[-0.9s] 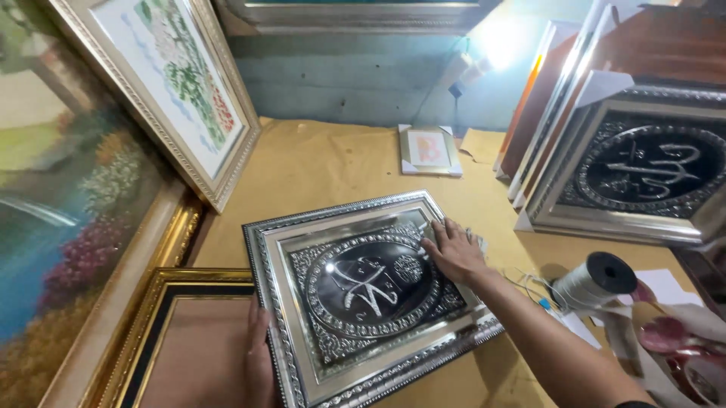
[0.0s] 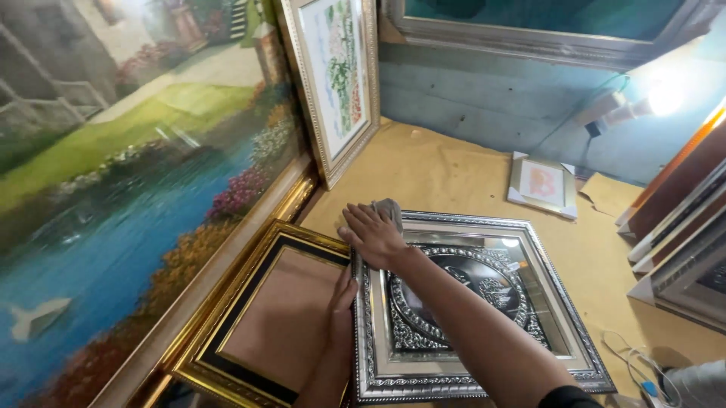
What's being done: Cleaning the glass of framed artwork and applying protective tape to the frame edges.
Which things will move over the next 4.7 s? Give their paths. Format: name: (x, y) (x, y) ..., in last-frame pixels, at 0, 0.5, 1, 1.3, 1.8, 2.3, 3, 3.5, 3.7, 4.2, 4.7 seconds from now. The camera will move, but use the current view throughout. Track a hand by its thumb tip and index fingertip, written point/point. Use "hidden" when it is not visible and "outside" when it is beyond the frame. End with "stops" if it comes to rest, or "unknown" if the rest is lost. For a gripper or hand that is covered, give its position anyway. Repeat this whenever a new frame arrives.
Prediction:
gray cleaning cloth: (385, 215) (386, 303) (419, 348) (526, 367) (621, 392) (562, 271) (468, 223) (386, 229) (399, 295) (598, 361) outside
left hand: (358, 282)/(358, 257) (335, 276)/(348, 261) (365, 285)/(351, 261) (364, 289)/(350, 265) (373, 284)/(358, 262) (369, 277)/(351, 262) (371, 278)/(360, 260) (345, 272)/(349, 263) (331, 274)/(357, 261) (376, 290)/(358, 263) (368, 285)/(354, 254)
right hand: (341, 229)/(345, 208) (329, 339)/(331, 295) (356, 402)/(369, 339) (462, 384)/(479, 342) (556, 374)/(581, 347) (511, 263)/(530, 244) (421, 232)/(432, 207) (338, 240)/(345, 218) (351, 318)/(353, 279) (532, 358)/(543, 335) (589, 393)/(580, 373)

